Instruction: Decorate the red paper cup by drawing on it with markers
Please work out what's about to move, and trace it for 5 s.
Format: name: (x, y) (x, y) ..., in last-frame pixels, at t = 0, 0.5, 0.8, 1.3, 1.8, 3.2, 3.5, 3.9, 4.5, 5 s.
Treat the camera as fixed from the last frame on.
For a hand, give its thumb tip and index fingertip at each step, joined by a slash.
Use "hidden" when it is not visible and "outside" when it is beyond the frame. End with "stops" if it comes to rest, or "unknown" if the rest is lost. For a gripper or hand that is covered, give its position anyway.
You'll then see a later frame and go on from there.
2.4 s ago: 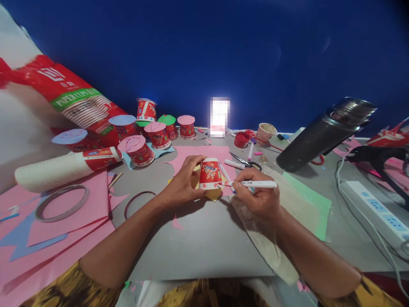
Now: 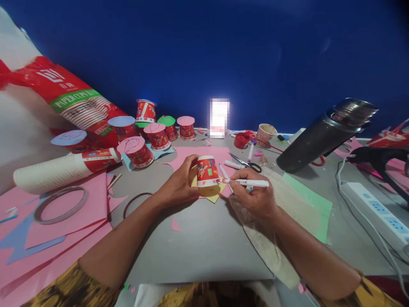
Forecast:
red paper cup: (207, 171) (207, 172) (208, 172) (208, 172) (208, 173) (208, 173) (208, 173) (205, 167) (202, 164) (199, 161)
white marker with red tip: (246, 182) (247, 182) (247, 186) (248, 183) (246, 184) (246, 177) (251, 175) (247, 172) (238, 176) (236, 179)
left hand: (211, 191)/(204, 160) (211, 190)/(203, 159) (210, 190)/(204, 160) (209, 191)/(204, 159) (210, 192)/(205, 160) (212, 191)/(206, 159) (211, 189)/(205, 159) (200, 184)/(199, 154) (197, 182)/(196, 151) (197, 178)/(190, 151)
right hand: (232, 181)/(230, 185) (232, 180)/(231, 185) (230, 183)/(229, 187) (233, 181)/(232, 186) (230, 183)/(230, 189) (231, 178)/(233, 183) (235, 174)/(237, 179) (236, 170)/(234, 170) (230, 174)/(224, 169) (227, 178)/(221, 176)

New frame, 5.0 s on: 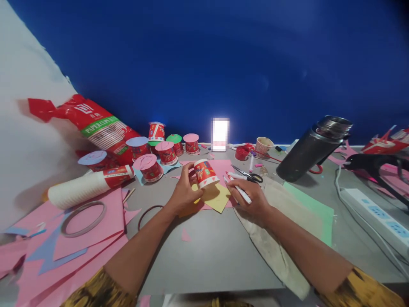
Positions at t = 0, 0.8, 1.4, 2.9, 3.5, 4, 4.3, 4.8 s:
red paper cup: (205, 174) (208, 180) (209, 182) (210, 182) (215, 184) (220, 183) (215, 180) (215, 187)
white marker with red tip: (240, 189) (249, 190) (247, 196) (249, 192) (238, 192) (250, 184) (246, 186) (237, 196)
left hand: (204, 190)/(197, 166) (204, 194)/(204, 168) (213, 196)/(206, 170) (209, 196)/(207, 170) (216, 199)/(210, 169) (223, 203)/(209, 169) (216, 196)/(204, 166) (219, 200)/(210, 169)
right hand: (232, 189)/(226, 188) (239, 189)/(231, 186) (234, 193)/(234, 197) (236, 190)/(236, 194) (229, 194)/(226, 191) (239, 187)/(241, 182) (236, 188)/(237, 183) (232, 194)/(227, 194)

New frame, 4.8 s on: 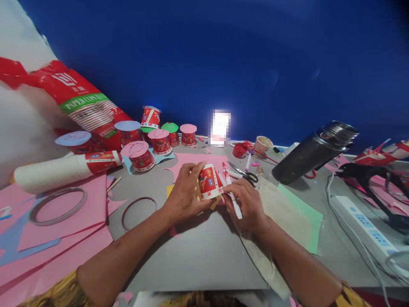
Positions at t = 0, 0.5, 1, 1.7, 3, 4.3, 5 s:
white marker with red tip: (233, 194) (244, 186) (244, 189) (256, 191) (254, 188) (251, 188) (250, 187)
right hand: (226, 192)/(222, 191) (233, 187)/(235, 182) (234, 187)/(233, 184) (244, 186)/(240, 192) (243, 184)/(241, 191) (241, 184)/(241, 192) (240, 183)/(239, 191)

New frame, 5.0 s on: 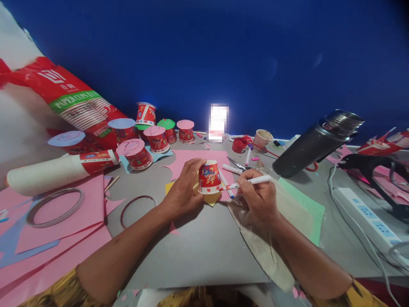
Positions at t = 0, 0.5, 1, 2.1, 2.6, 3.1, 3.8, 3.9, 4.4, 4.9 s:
red paper cup: (210, 177) (209, 177) (209, 177) (200, 174) (201, 178) (200, 175) (199, 171) stops
white marker with red tip: (249, 182) (247, 181) (251, 179) (243, 177) (244, 171) (237, 168) (255, 152) (253, 153) (251, 153) (256, 155)
left hand: (208, 188)/(208, 161) (206, 188)/(208, 162) (205, 188)/(206, 160) (196, 186)/(198, 157) (199, 191)/(199, 159) (196, 189)/(195, 158) (196, 181)/(193, 156) (197, 181)/(193, 156) stops
right hand: (238, 179)/(238, 186) (238, 179)/(237, 186) (241, 175)/(240, 185) (237, 172)/(236, 177) (240, 169)/(236, 168) (236, 170)/(233, 167) (258, 155)/(256, 159) (255, 155)/(254, 158) (252, 155)/(252, 156) (245, 159)/(244, 162)

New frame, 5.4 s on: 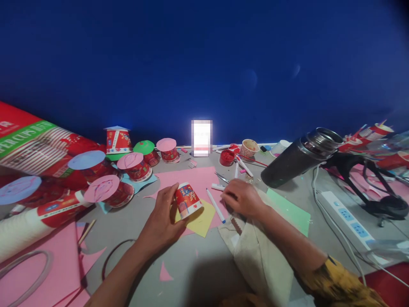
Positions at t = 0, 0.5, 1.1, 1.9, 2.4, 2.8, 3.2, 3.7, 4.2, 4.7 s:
white marker with blue end: (215, 205) (212, 199) (226, 202) (208, 156) (215, 183) (233, 184) (228, 198) (221, 213) stops
left hand: (186, 211)/(180, 184) (184, 214)/(176, 183) (188, 217)/(180, 185) (190, 221)/(184, 187) (190, 220)/(185, 186) (193, 222)/(188, 184) (189, 214)/(182, 183) (192, 213)/(185, 187) stops
right hand: (221, 194)/(225, 199) (218, 204)/(219, 205) (216, 210)/(216, 191) (199, 142)/(200, 155) (209, 176)/(205, 180) (218, 179)/(221, 184) (217, 193)/(218, 197) (208, 211)/(208, 215) (207, 212)/(206, 217) (207, 211)/(206, 217)

